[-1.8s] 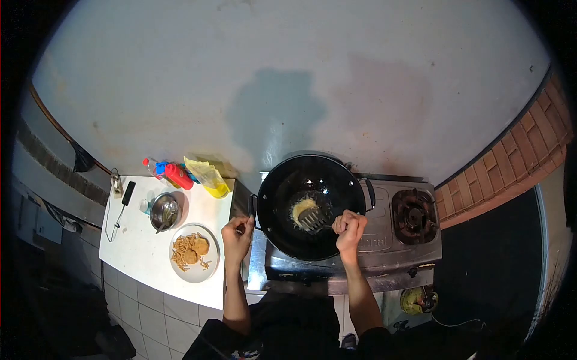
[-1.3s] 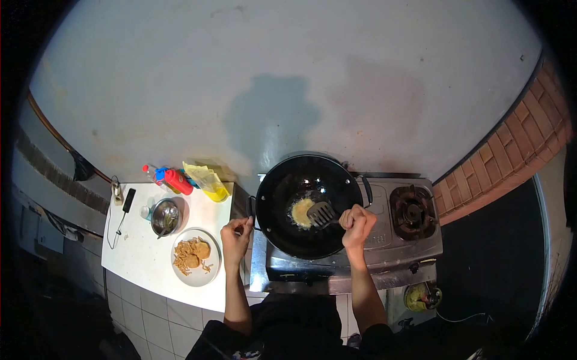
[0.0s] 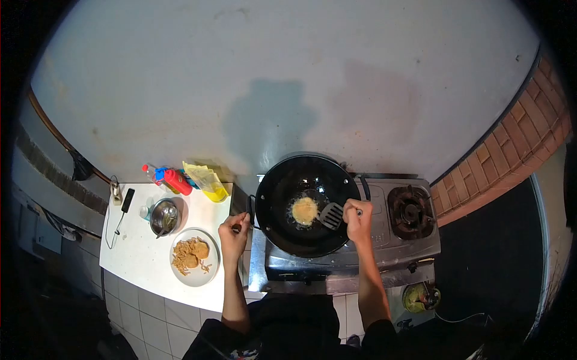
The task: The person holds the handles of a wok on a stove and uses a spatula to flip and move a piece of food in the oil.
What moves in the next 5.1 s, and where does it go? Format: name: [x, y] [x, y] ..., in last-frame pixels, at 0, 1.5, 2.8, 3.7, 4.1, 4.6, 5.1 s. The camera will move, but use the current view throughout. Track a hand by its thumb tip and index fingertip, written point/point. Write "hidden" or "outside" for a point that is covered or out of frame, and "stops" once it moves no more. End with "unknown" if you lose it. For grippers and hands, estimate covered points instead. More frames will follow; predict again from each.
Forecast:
slotted spatula: [332, 215] [314, 214] [316, 210] [310, 206] stops
right hand: [348, 205]/[351, 216] [354, 197]/[355, 214] [347, 211]/[347, 224] [338, 211]/[337, 214] [339, 207]/[342, 221] [339, 209]/[342, 222] [336, 211]/[339, 225]

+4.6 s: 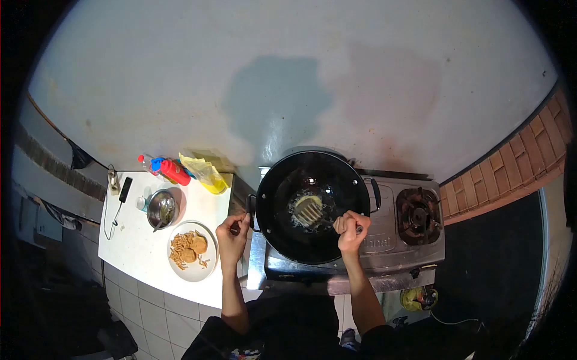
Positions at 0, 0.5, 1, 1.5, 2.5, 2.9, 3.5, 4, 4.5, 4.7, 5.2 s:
slotted spatula: [311, 213] [310, 211] [311, 213] [321, 218] [321, 226] [314, 215] [308, 211] [302, 206] [318, 216] [314, 215] [314, 214]
round battered fritter: [307, 208] [307, 208] [307, 208] [307, 208] [307, 208] [298, 202] [291, 196] [298, 203] [310, 211] stops
right hand: [346, 216]/[349, 230] [344, 219]/[346, 234] [344, 217]/[344, 232] [353, 207]/[357, 223] [341, 203]/[346, 215] [340, 198]/[345, 213] [337, 191]/[344, 208] [330, 191]/[335, 207] [356, 209]/[358, 227] [347, 213]/[347, 230] [336, 209]/[338, 222]

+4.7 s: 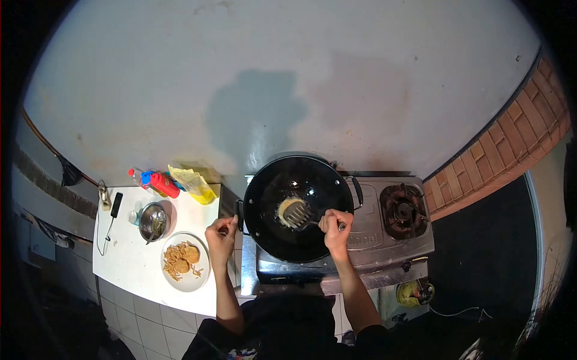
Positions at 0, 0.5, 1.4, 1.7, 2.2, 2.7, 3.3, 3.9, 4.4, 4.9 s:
right hand: [330, 210]/[332, 227] [320, 207]/[323, 220] [328, 206]/[330, 224] [320, 212]/[322, 225] [319, 211]/[321, 222] [319, 212]/[318, 220] [335, 212]/[339, 229] [321, 216]/[327, 213] [328, 210]/[333, 224] [329, 208]/[333, 224]

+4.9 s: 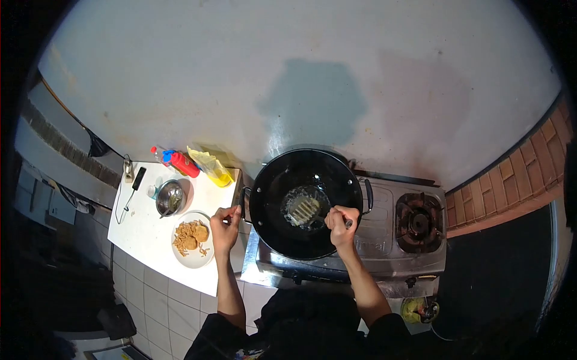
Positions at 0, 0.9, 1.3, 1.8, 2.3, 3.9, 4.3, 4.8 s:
slotted spatula: [306, 211] [304, 215] [328, 217] [326, 228] [311, 222] [307, 213] [301, 211] [302, 211]
right hand: [335, 208]/[336, 226] [330, 207]/[334, 223] [345, 197]/[354, 213] [330, 192]/[339, 209] [337, 187]/[341, 211] [339, 192]/[338, 214] [332, 196]/[332, 213] [335, 201]/[336, 219]

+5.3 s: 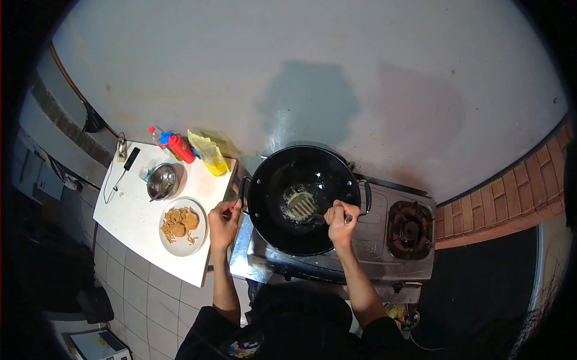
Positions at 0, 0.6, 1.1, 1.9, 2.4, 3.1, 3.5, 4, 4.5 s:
right hand: [336, 202]/[334, 218] [331, 192]/[329, 208] [327, 186]/[329, 200] [340, 187]/[338, 207] [327, 187]/[328, 198] [336, 191]/[332, 209] [326, 189]/[327, 202] [332, 194]/[333, 208] [331, 194]/[331, 207]

